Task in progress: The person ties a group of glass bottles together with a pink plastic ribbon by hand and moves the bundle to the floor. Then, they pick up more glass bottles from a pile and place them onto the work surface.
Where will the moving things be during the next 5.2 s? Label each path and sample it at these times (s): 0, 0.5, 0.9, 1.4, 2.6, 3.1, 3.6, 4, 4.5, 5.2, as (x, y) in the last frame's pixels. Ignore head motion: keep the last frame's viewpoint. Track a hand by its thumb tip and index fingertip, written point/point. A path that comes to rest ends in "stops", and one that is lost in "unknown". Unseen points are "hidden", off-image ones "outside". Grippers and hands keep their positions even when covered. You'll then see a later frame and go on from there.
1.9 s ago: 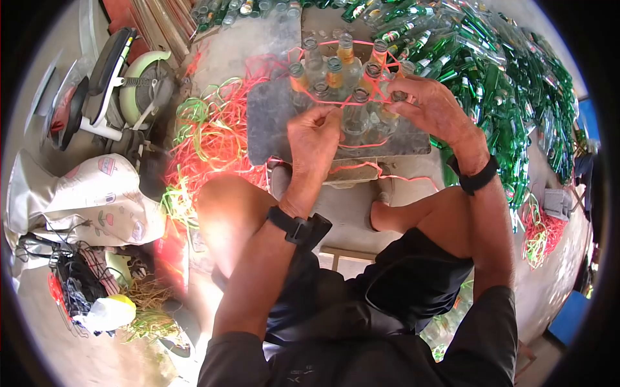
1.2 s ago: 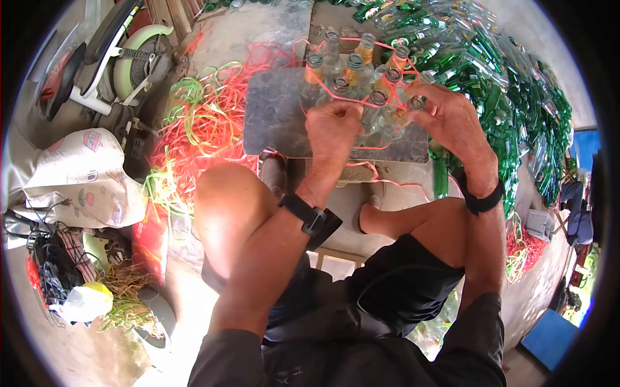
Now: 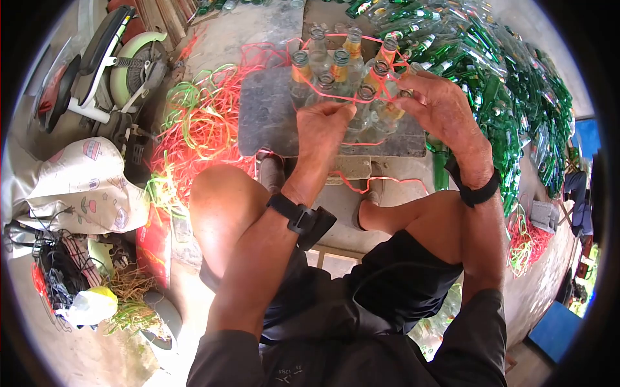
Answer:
pink plastic ribbon: (354, 102) (352, 100) (346, 100) (344, 100) stops
left hand: (352, 108)/(351, 111) (349, 106)/(344, 108) (346, 104)/(337, 115) (340, 102)/(336, 117) (343, 101)/(344, 110) (343, 100)/(347, 109) (343, 101)/(347, 112) (342, 101)/(347, 106) stops
right hand: (401, 104)/(403, 89) (369, 86)/(361, 84) (361, 91)/(348, 96) (359, 98)/(357, 100) (371, 64)/(374, 53) (361, 37)/(367, 36) (358, 41)/(356, 42) (343, 43)/(344, 42) (347, 43)/(345, 42) (339, 48)/(342, 48)

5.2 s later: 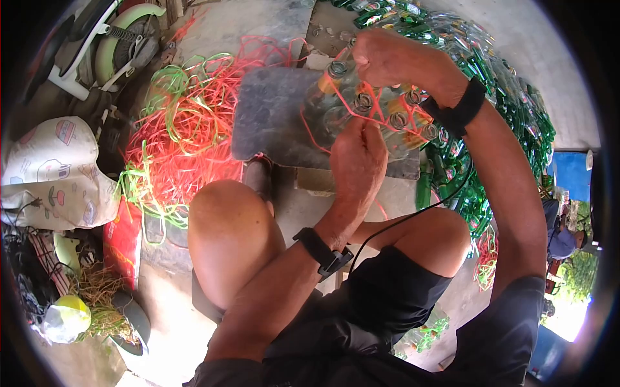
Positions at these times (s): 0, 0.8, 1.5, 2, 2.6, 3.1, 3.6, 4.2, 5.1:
pink plastic ribbon: (371, 118) (370, 120) (363, 117) (362, 117) (372, 116) (372, 111) (365, 108) (360, 108) (354, 107)
left hand: (370, 125)/(375, 130) (364, 128)/(372, 136) (351, 127)/(358, 138) (353, 131)/(353, 143) (359, 120)/(348, 130) (376, 88)/(359, 94) (365, 80)/(352, 81) (353, 84)/(338, 81) (335, 91)/(326, 92)
right hand: (376, 67)/(380, 68) (391, 73)/(393, 70) (386, 127)/(391, 118) (383, 122)/(391, 118) (383, 121)/(391, 117) (375, 123)/(379, 103) (381, 123)/(381, 113) (383, 126)/(380, 113) (381, 128)/(385, 109)

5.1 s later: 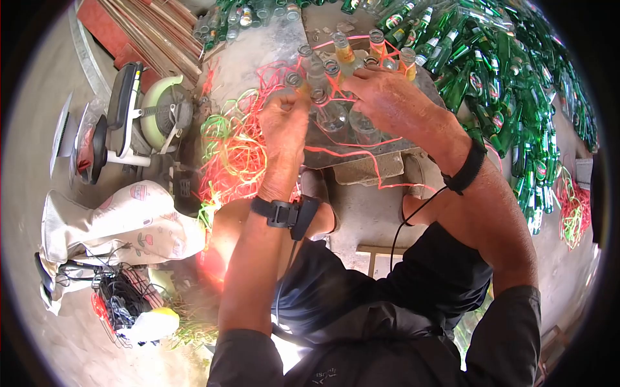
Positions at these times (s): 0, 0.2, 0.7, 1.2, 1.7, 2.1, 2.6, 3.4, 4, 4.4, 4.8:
pink plastic ribbon: (326, 101) (326, 101) (328, 101) (326, 103) (318, 105) (311, 100) (316, 97) (314, 95) (314, 94) (319, 92) (320, 92)
left hand: (304, 96)/(302, 99) (309, 99)/(307, 101) (310, 99)/(308, 101) (310, 100)/(309, 102) (307, 107)/(312, 105) (309, 107)/(311, 109) (316, 97)/(318, 110) (317, 94)/(324, 104) (312, 96)/(321, 105) (312, 95)/(319, 100) (312, 96)/(320, 99)
right hand: (359, 107)/(351, 89) (361, 107)/(348, 89) (394, 92)/(394, 70) (396, 100)/(394, 75) (341, 67)/(338, 66) (312, 82)/(308, 82) (324, 85)/(311, 93) (325, 79)/(322, 73) (336, 72)/(338, 64) (336, 60)/(342, 53) (325, 53)/(330, 51)

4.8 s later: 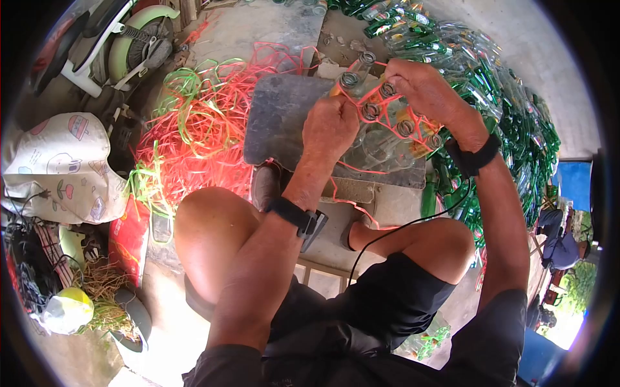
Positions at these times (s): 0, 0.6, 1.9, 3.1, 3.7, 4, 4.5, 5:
bundle of clear glass bottles: (386, 113) (386, 113) (386, 113) (386, 113) (389, 116) (391, 116) (389, 115) (404, 118)
pink plastic ribbon: (358, 104) (356, 106) (355, 105) (356, 97) (357, 97) (361, 98) (381, 133) (389, 136)
left hand: (348, 103)/(347, 109) (335, 103)/(331, 111) (346, 104)/(342, 108) (342, 88)/(360, 73) (346, 83)/(355, 73) (352, 85)/(358, 73) (371, 136)/(365, 126) (379, 130)/(370, 129)
right hand: (393, 76)/(395, 76) (398, 82)/(390, 81) (419, 143)/(421, 127) (426, 141)/(424, 122) (429, 149)/(439, 134) (422, 148)/(433, 131) (433, 111)/(432, 91) (408, 156)/(416, 139)

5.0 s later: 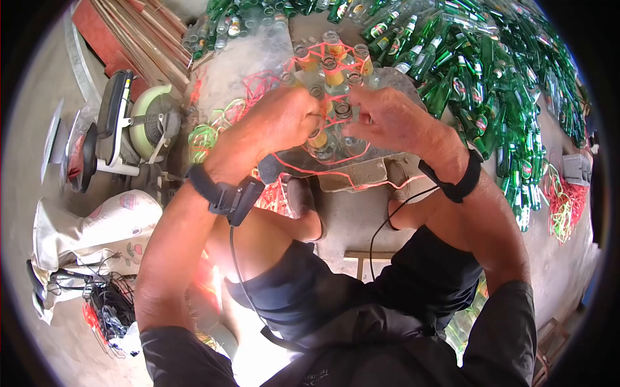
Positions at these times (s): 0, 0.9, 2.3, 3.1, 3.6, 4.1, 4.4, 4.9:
pink plastic ribbon: (325, 117) (322, 113) (311, 126) (339, 117) (342, 114) (336, 122) (337, 126) (341, 123)
left hand: (311, 118)/(306, 121) (305, 110)/(309, 111) (291, 126)/(293, 124) (340, 125)/(345, 125) (343, 120)/(347, 115) (333, 131)/(337, 124) (334, 133)/(339, 131) (340, 130)/(343, 124)
right hand: (350, 125)/(350, 106) (344, 122)/(347, 105) (342, 126)/(341, 104) (370, 83)/(348, 74) (371, 80)/(350, 69) (369, 84)/(348, 68) (365, 85)/(350, 64) (371, 78)/(359, 64)

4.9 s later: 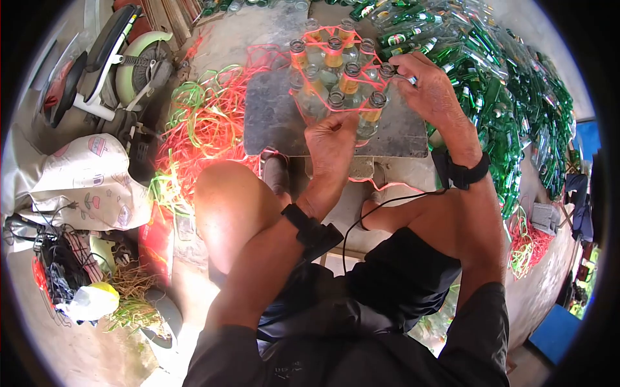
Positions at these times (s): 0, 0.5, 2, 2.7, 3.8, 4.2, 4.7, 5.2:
left hand: (356, 116)/(358, 113) (357, 110)/(360, 121) (362, 116)/(363, 123) (355, 112)/(361, 130) stops
right hand: (399, 79)/(393, 63) (371, 92)/(360, 91) (369, 104)/(366, 107) (376, 102)/(371, 104) (375, 88)/(371, 87) (380, 93)/(374, 88) (372, 100)/(367, 94) (377, 83)/(367, 78)

